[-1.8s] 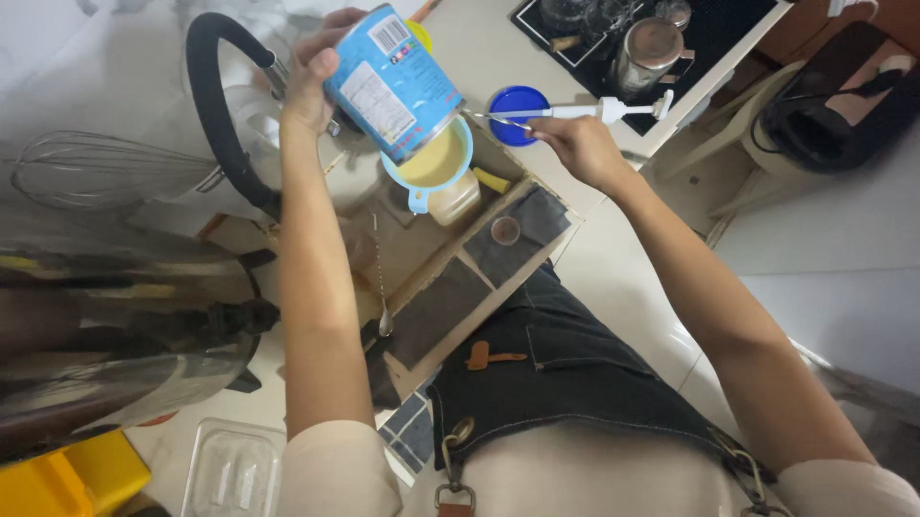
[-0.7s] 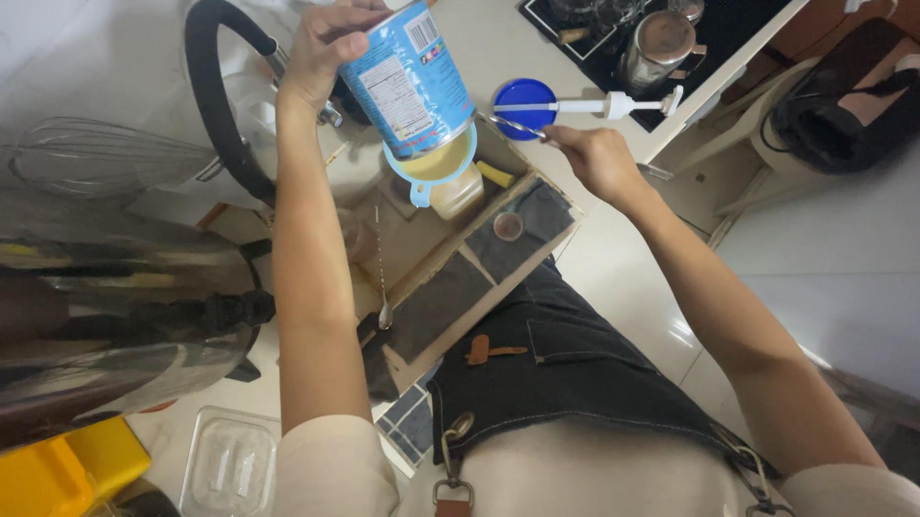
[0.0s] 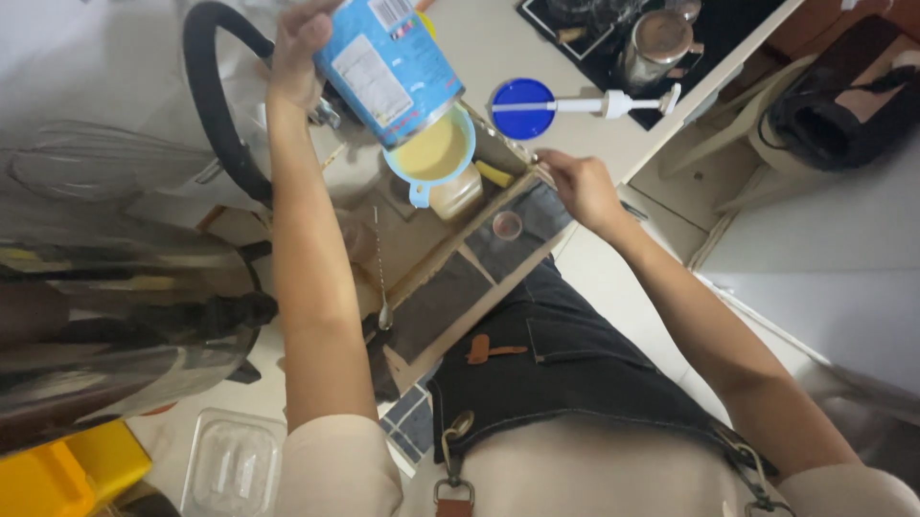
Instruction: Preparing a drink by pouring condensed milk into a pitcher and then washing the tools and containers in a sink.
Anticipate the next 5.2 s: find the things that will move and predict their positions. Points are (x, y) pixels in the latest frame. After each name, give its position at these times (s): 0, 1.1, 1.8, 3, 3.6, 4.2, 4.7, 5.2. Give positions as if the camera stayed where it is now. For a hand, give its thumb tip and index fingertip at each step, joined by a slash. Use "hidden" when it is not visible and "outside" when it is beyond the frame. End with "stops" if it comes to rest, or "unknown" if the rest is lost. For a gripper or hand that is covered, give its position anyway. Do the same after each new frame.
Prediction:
blue condensed milk can: (388, 69) (371, 62) (389, 70) (373, 58) (373, 54) (373, 65) (385, 63) (376, 65)
long metal bar spoon with fork end: (529, 155) (510, 181) (520, 157) (518, 119) (505, 124) (507, 133) (514, 96) (498, 164)
left hand: (321, 30)/(349, 8) (294, 26)/(310, 10) (329, 20)/(344, 18) (282, 22)/(318, 5) (285, 22)/(312, 1) (288, 27)/(310, 10) (293, 25)/(344, 7) (283, 33)/(322, 11)
right hand: (545, 169)/(533, 154) (538, 204)/(515, 177) (531, 167)/(515, 155) (534, 131)/(522, 121) (540, 146)/(515, 108) (530, 146)/(509, 126) (541, 122)/(518, 90) (499, 167)/(477, 172)

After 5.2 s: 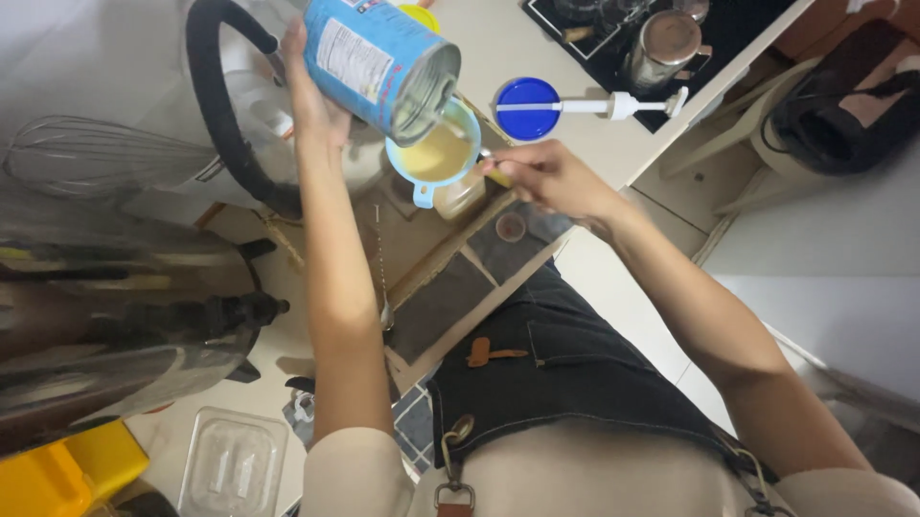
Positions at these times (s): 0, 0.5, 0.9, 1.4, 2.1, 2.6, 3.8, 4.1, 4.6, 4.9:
blue condensed milk can: (381, 66) (373, 59) (371, 57) (359, 62) (353, 59) (358, 64) (353, 81) (353, 136) (365, 200) (391, 227)
long metal bar spoon with fork end: (503, 167) (508, 142) (509, 171) (498, 184) (516, 157) (509, 152) (565, 185) (560, 180) (545, 139) (542, 158)
left hand: (289, 33)/(327, 11) (296, 15)/(324, 16) (297, 19)/(312, 18) (274, 28)/(301, 17) (257, 38)/(282, 13) (276, 29)/(295, 16) (251, 81)/(311, 44) (274, 145)/(318, 105) (307, 194)/(341, 164) (312, 216)/(353, 189)
right hand: (504, 170)/(482, 174) (543, 155)/(512, 133) (517, 178)/(501, 169) (507, 192)/(493, 191) (526, 159)/(532, 178) (515, 158)/(530, 170) (556, 187)/(564, 187) (556, 181)/(563, 181) (546, 138)/(535, 135) (547, 159)/(535, 156)

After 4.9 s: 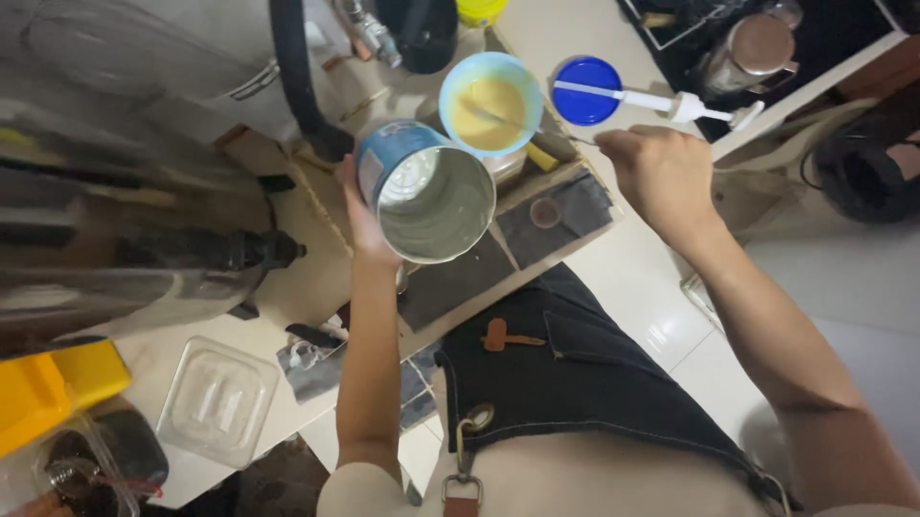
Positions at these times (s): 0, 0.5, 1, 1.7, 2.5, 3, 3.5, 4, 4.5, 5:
blue condensed milk can: (424, 190) (416, 192) (415, 203) (417, 206) (419, 192) (424, 206) (436, 204) (438, 201) (435, 190) (423, 185)
long metal bar spoon with fork end: (607, 146) (614, 154) (616, 138) (624, 143) (646, 161) (510, 216) (504, 246) (515, 227) (534, 229) (531, 225)
left hand: (345, 161)/(391, 141) (350, 176)/(399, 155) (353, 195)/(401, 174) (358, 196)/(404, 171) (371, 194)/(413, 172) (370, 201)/(421, 177) (387, 213)/(428, 199) (396, 210)/(437, 203) (404, 213)/(435, 220) (442, 232)/(403, 186)
right hand: (613, 148)/(599, 143) (609, 156)/(605, 151) (594, 135)/(582, 135) (628, 148)/(620, 145) (654, 169)/(650, 159) (524, 224)/(488, 209) (483, 260)/(478, 253) (523, 240)/(506, 228) (538, 233)/(523, 224) (532, 224)/(524, 218)

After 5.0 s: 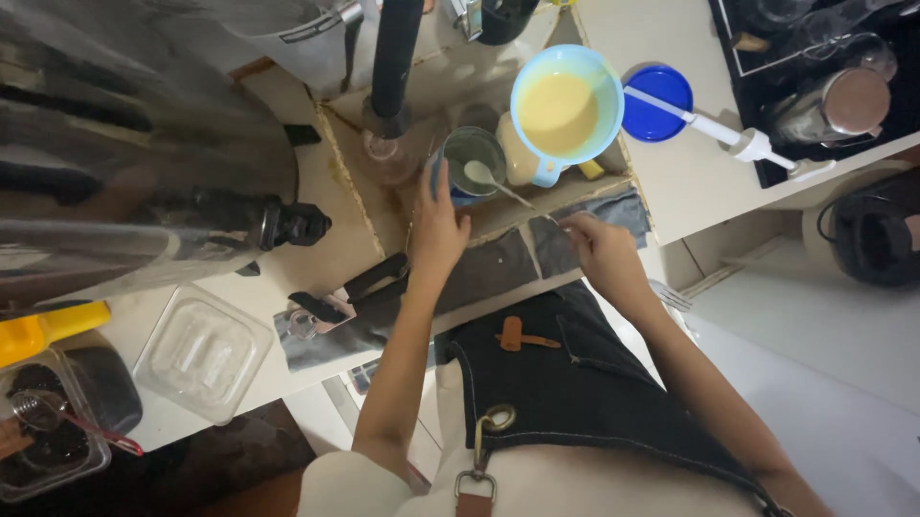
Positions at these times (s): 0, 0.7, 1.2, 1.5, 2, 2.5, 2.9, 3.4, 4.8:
long metal bar spoon with fork end: (569, 233) (579, 236) (564, 241) (569, 242) (562, 240) (543, 240) (550, 243) (557, 246) (551, 240)
left hand: (467, 216)/(441, 159) (489, 209)/(435, 145) (487, 209)/(484, 177) (480, 193)/(477, 160) (408, 176)/(449, 162) (407, 186)/(453, 172) (419, 188)/(429, 166) (464, 194)/(462, 167) (393, 178)/(483, 170)
right hand: (571, 232)/(563, 223) (584, 238)/(575, 226) (570, 244)/(560, 234) (575, 249)/(566, 237) (568, 247)/(560, 238) (560, 251)/(549, 243) (564, 253)/(553, 245) stops

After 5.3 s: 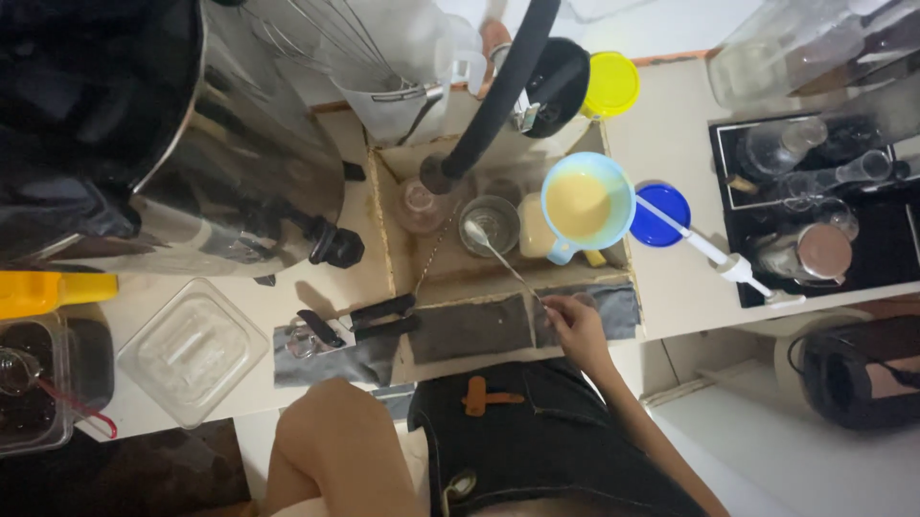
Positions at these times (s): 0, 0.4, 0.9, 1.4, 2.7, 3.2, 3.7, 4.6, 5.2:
long metal bar spoon with fork end: (536, 297) (537, 297) (528, 291) (511, 280) (517, 273) stops
light blue funnel: (586, 201) (586, 201) (586, 201) (586, 201) (578, 208) (599, 189) (595, 184) (586, 183) (577, 184)
right hand: (550, 310)/(544, 300) (552, 310)/(544, 298) (533, 306)/(524, 285) (526, 299)/(523, 274) (596, 272)/(545, 162) (597, 249)/(576, 134) (586, 241)/(589, 125) (574, 238)/(583, 128) (561, 240)/(581, 128)

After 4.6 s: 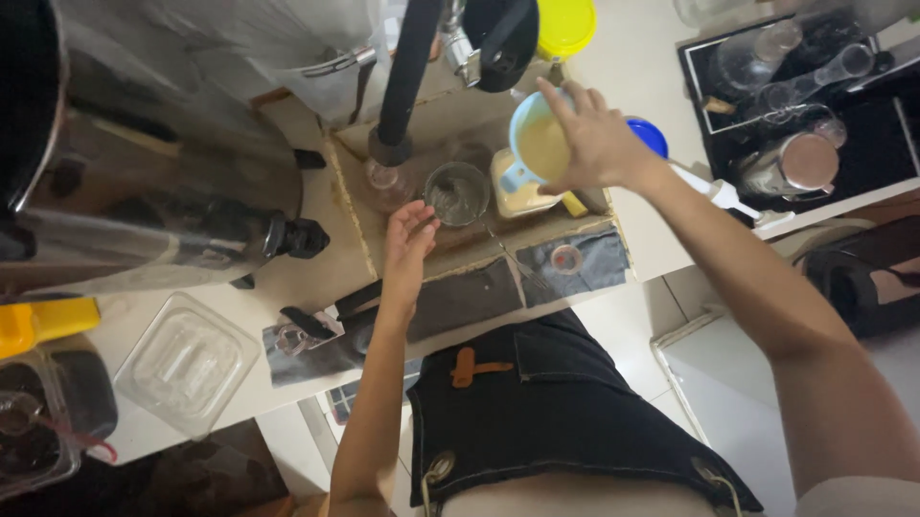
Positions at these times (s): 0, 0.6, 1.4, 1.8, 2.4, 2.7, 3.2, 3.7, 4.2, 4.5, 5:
light blue funnel: (553, 141) (546, 143) (555, 147) (555, 147) (555, 147) (555, 147) (545, 188) (552, 198) (573, 195) (599, 152) (634, 32)
clear square plastic bottle: (522, 185) (522, 185) (522, 185) (522, 185) (522, 185) (522, 185) (518, 174) (515, 165) hidden hidden hidden
left hand: (428, 229)/(422, 205) (428, 230)/(422, 207) (441, 228)/(437, 205) (444, 230)/(442, 208) (449, 209)/(447, 191) (466, 193)/(460, 177) (479, 178)/(476, 161) (479, 175)/(477, 160) (489, 158)/(489, 143) stops
right hand: (547, 200)/(540, 82) (534, 203)/(538, 83) (618, 198)/(637, 154) (563, 251)/(561, 224) (521, 265)/(514, 241) (534, 246)/(532, 227) (536, 231)/(550, 192) (540, 210)/(546, 176) (586, 187)/(593, 150) (597, 184)/(605, 146) (615, 72)/(623, 22)

